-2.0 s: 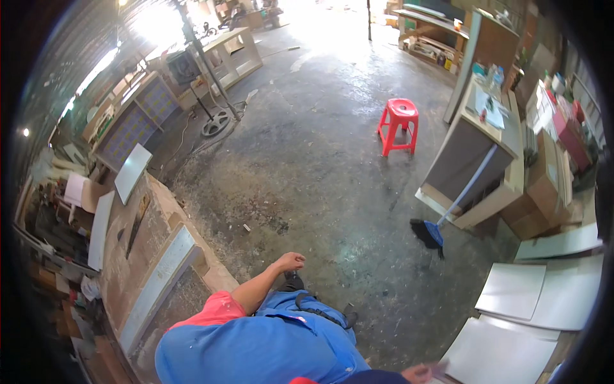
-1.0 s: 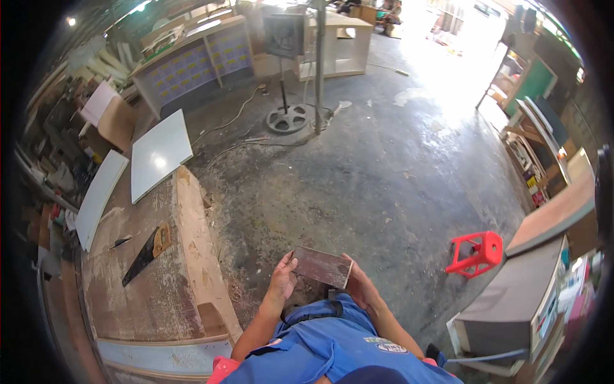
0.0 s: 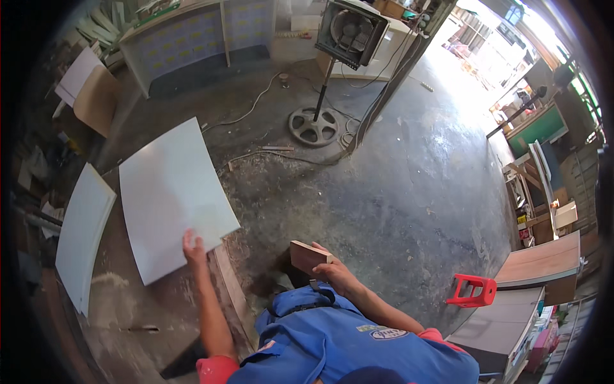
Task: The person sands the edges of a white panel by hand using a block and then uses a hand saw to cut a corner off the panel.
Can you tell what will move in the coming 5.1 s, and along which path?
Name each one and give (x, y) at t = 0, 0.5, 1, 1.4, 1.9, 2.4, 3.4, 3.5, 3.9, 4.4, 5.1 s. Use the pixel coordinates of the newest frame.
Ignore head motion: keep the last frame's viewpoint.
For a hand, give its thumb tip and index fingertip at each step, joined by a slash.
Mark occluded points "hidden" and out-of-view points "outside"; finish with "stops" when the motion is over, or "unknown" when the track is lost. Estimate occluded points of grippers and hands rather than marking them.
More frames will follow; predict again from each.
brown wooden sanding block: (310, 258) (287, 192) (269, 198) (263, 239) (254, 233) (242, 242) (246, 235) (245, 235) (246, 233) (304, 258) (305, 258)
left hand: (199, 233)/(187, 225) (166, 218)/(152, 218) (168, 218)/(154, 217) (167, 221)/(153, 220) (168, 208)/(155, 210) (193, 210)/(176, 205) (199, 207)/(179, 202) (197, 207)/(178, 202) (198, 205)/(179, 200) (261, 254)/(262, 240) (233, 230)/(235, 229)
right hand: (315, 270)/(311, 241) (287, 203)/(288, 178) (269, 193)/(272, 184) (261, 234)/(263, 225) (254, 229)/(258, 218) (235, 241)/(244, 230) (246, 244)/(242, 229) (244, 244)/(240, 231) (243, 241)/(239, 232) (307, 261)/(303, 257) (306, 262)/(302, 247)

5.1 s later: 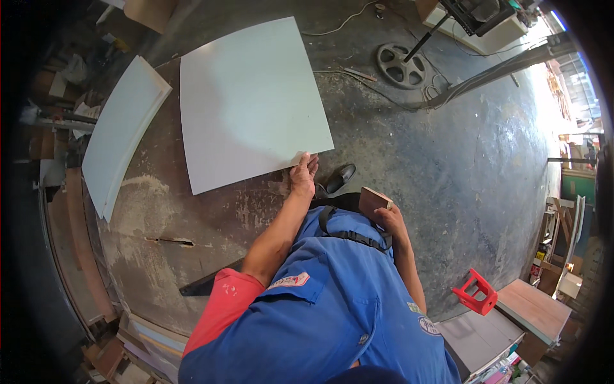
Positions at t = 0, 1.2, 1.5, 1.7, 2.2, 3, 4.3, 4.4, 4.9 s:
brown wooden sanding block: (374, 204) (361, 203) (360, 206) (362, 207) (362, 208) (360, 203) (362, 203) (362, 203) (363, 197)
right hand: (376, 209)/(374, 190) (364, 209)/(360, 192) (364, 212)/(360, 195) (365, 213)/(361, 195) (364, 213)/(361, 196) (361, 208)/(357, 191) (364, 210)/(363, 191) (364, 210)/(362, 191) (366, 204)/(364, 184)

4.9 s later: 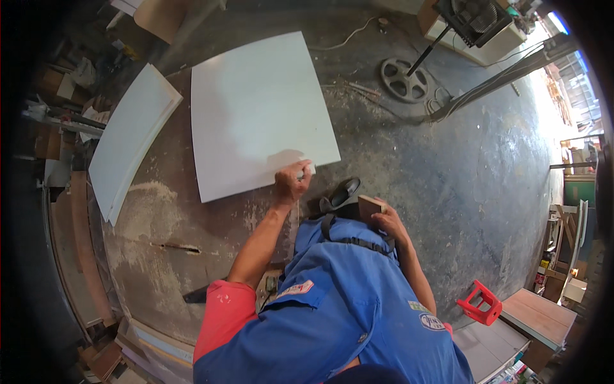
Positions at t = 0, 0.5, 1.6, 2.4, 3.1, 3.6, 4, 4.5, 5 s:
brown wooden sanding block: (370, 208) (370, 208) (360, 200) (360, 201) (362, 206) (362, 210) (362, 212) (363, 210) (375, 190)
left hand: (306, 166)/(309, 160) (344, 163)/(347, 142) (302, 174)/(317, 157) (309, 192)/(311, 168) (308, 197)/(311, 177) (306, 192)/(304, 168) (302, 190)/(304, 173) (308, 175)/(308, 145) (314, 166)/(315, 136)
right hand: (373, 215)/(371, 195) (370, 211)/(369, 195) (363, 204)/(357, 189) (362, 204)/(355, 191) (365, 210)/(362, 195) (364, 214)/(359, 199) (364, 216)/(361, 201) (366, 214)/(360, 201) (375, 197)/(373, 182)

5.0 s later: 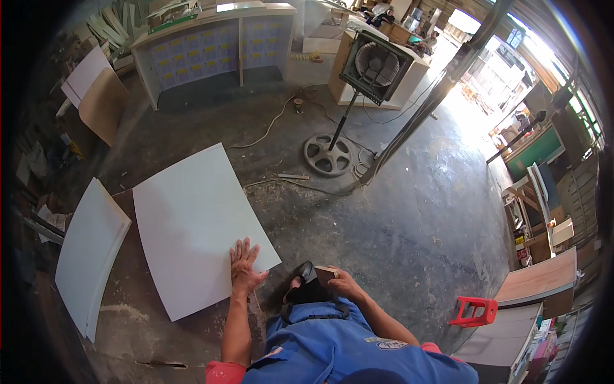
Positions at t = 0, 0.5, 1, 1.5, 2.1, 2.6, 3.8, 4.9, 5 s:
brown wooden sanding block: (325, 276) (319, 267) (307, 272) (308, 277) (323, 272) (312, 267) (307, 277) stops
left hand: (265, 270)/(259, 244) (264, 268)/(258, 244) (264, 268)/(257, 243) (260, 273)/(246, 245) unknown
right hand: (327, 283)/(322, 269) (322, 271)/(315, 257) (312, 277)/(303, 264) (312, 282)/(303, 269) (325, 277)/(318, 266) (315, 272)/(312, 256) (309, 282)/(303, 269) (314, 283)/(308, 270) (315, 283)/(308, 271)

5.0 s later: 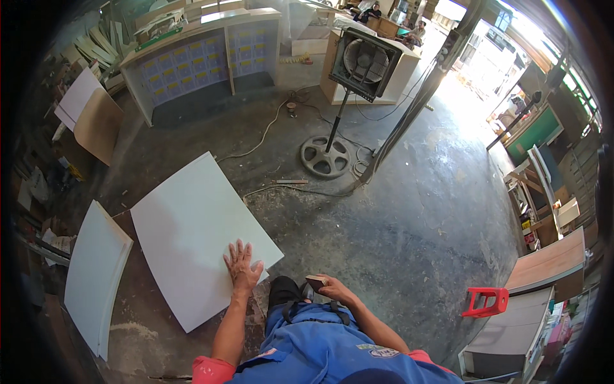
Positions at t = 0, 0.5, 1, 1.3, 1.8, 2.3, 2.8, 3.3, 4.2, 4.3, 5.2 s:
brown wooden sanding block: (316, 282) (310, 281) (308, 280) (309, 282) (312, 282) (311, 279) (319, 286) (312, 287) (277, 275) (275, 272) (282, 279)
left hand: (260, 262)/(248, 242) (266, 269)/(249, 241) (266, 269)/(249, 241) (266, 267)/(248, 240) (266, 267)/(252, 243) (267, 267)/(254, 241) (266, 265)/(257, 244) (267, 267)/(255, 242) (226, 247)/(205, 240) stops
right hand: (320, 288)/(312, 276) (313, 288)/(305, 276) (312, 287)/(303, 274) (314, 289)/(304, 277) (314, 288)/(306, 275) (313, 283)/(303, 271) (324, 293)/(316, 278) (319, 294)/(308, 279) (277, 282)/(272, 280) (273, 280)/(268, 277) (282, 289)/(272, 277)

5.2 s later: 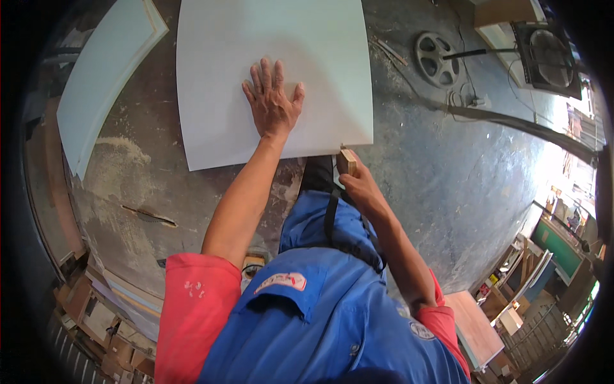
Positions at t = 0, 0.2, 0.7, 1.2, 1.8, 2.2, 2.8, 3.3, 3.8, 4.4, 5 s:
brown wooden sanding block: (346, 162) (346, 167) (345, 168) (344, 167) (345, 162) (359, 174) (346, 165) (340, 166) (363, 146) (393, 159) (390, 174)
left hand: (301, 82)/(278, 59) (302, 92)/(281, 68) (301, 94)/(281, 70) (301, 94)/(281, 70) (303, 94)/(283, 70) (297, 94)/(279, 71) (300, 91)/(282, 69) (294, 89)/(280, 67) (277, 74)/(264, 56) (283, 66)/(278, 48) (334, 129)/(359, 111)
right hand: (340, 176)/(335, 150) (341, 183)/(336, 156) (337, 183)/(334, 155) (340, 183)/(338, 155) (335, 171)/(328, 157) (366, 176)/(370, 154) (350, 154)/(351, 138) (348, 159)/(352, 143) (369, 143)/(375, 129) (405, 163)/(408, 152) (399, 181)/(406, 169)

